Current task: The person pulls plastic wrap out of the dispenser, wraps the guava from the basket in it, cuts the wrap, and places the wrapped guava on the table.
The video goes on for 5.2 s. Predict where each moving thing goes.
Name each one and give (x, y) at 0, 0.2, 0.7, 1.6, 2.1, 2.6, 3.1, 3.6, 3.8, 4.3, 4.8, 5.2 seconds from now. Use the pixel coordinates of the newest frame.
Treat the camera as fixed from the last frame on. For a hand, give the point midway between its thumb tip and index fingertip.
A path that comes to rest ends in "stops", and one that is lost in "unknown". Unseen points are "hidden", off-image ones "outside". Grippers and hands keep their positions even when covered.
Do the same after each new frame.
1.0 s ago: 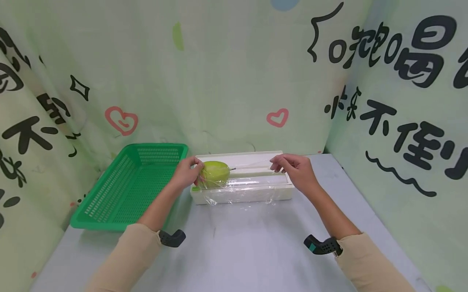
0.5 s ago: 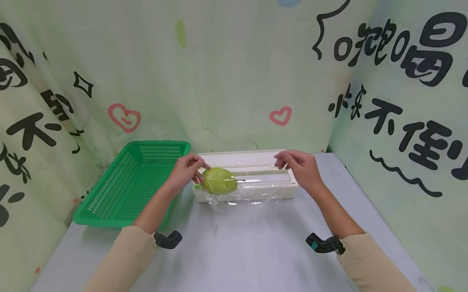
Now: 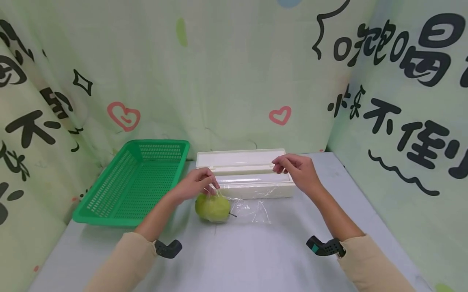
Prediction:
green guava: (213, 208) (213, 208) (213, 208) (206, 207) (216, 203) (233, 188) (238, 201) (238, 209) (236, 209) (236, 209) (236, 204) (234, 205)
clear plastic wrap sheet: (246, 204) (245, 205) (239, 210) (228, 217) (230, 220) (231, 219) (231, 221) (232, 223) (233, 219) (236, 213) (240, 202) (238, 198)
left hand: (221, 181) (221, 183) (210, 211) (204, 230) (207, 227) (210, 230) (211, 230) (220, 206) (224, 202) (219, 197) (207, 188) (202, 184)
right hand: (280, 162) (275, 171) (260, 185) (215, 203) (225, 200) (245, 185) (245, 197) (249, 204) (248, 218) (263, 211) (288, 197) (280, 189)

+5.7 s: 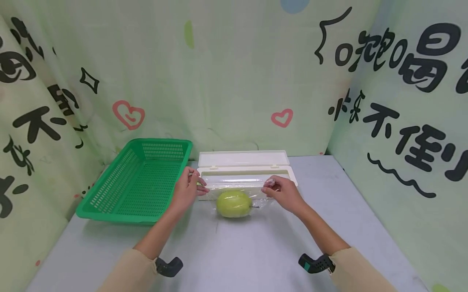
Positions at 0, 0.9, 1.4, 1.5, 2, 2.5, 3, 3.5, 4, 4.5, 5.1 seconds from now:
green guava: (234, 204) (236, 203) (238, 204) (239, 204) (242, 216) (241, 213) (240, 212) (240, 214) (242, 210) (242, 208) (244, 202)
clear plastic wrap sheet: (237, 197) (236, 198) (241, 200) (242, 201) (246, 211) (254, 210) (248, 206) (247, 211) (241, 209) (242, 207) (244, 201)
left hand: (206, 174) (206, 183) (211, 190) (213, 191) (219, 194) (242, 218) (232, 204) (233, 199) (236, 195) (247, 205) (243, 200)
right hand: (269, 189) (271, 183) (281, 192) (283, 195) (285, 199) (287, 198) (277, 196) (270, 191) (250, 209) (248, 204) (258, 200)

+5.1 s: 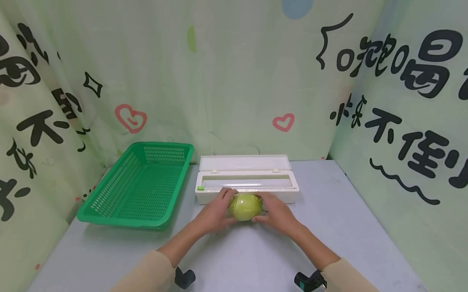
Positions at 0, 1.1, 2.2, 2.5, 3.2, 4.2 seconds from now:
green guava: (245, 207) (245, 188) (244, 183) (244, 180) (243, 170) (246, 160)
clear plastic wrap sheet: (245, 206) (245, 187) (244, 182) (244, 179) (244, 171) (247, 163)
left hand: (244, 204) (246, 182) (242, 182) (240, 178) (239, 169) (241, 160)
right hand: (259, 205) (256, 187) (257, 183) (260, 178) (260, 169) (263, 160)

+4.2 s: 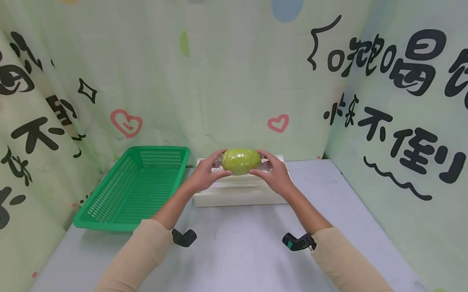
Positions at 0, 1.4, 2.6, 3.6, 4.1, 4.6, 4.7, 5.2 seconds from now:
green guava: (241, 161) (244, 150) (244, 150) (244, 168) (243, 172) (241, 175) stops
clear plastic wrap sheet: (242, 164) (244, 154) (244, 155) (243, 170) (242, 174) (241, 176) stops
left hand: (236, 161) (237, 150) (236, 147) (234, 154) (243, 175) (241, 175) (241, 174) (239, 171)
right hand: (258, 161) (263, 150) (264, 150) (255, 169) (254, 171) (254, 174) (255, 175) (253, 179)

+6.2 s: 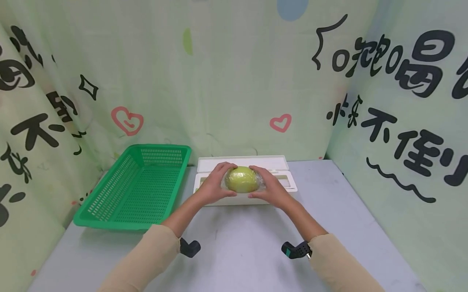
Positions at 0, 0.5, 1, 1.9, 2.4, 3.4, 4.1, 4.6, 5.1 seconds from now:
green guava: (242, 180) (241, 177) (241, 176) (242, 168) (242, 164) (243, 152) (244, 140) (246, 144) (246, 156)
clear plastic wrap sheet: (243, 180) (243, 177) (243, 176) (244, 169) (244, 165) (245, 155) (246, 145) (246, 149) (246, 161)
white plastic wrap dispenser: (245, 181) (245, 181) (245, 181) (245, 181) (245, 181) (246, 187) stops
left hand: (243, 180) (240, 177) (240, 175) (240, 169) (240, 164) (239, 153) (238, 142) (239, 146) (236, 154)
right hand: (255, 181) (256, 178) (257, 177) (257, 170) (258, 165) (261, 153) (265, 142) (267, 143) (258, 157)

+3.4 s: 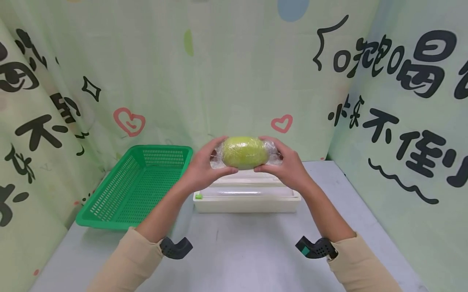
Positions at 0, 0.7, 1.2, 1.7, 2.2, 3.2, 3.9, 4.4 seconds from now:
green guava: (244, 152) (245, 140) (246, 145) (246, 157) (248, 162) (244, 184) (245, 195) (245, 196)
clear plastic wrap sheet: (246, 156) (246, 145) (247, 150) (246, 161) (248, 166) (244, 184) (245, 196) (245, 197)
left hand: (239, 154) (239, 143) (240, 147) (237, 154) (249, 166) (246, 179) (248, 196) (248, 196)
right hand: (262, 154) (266, 142) (267, 144) (258, 157) (261, 157) (252, 183) (253, 193) (258, 195)

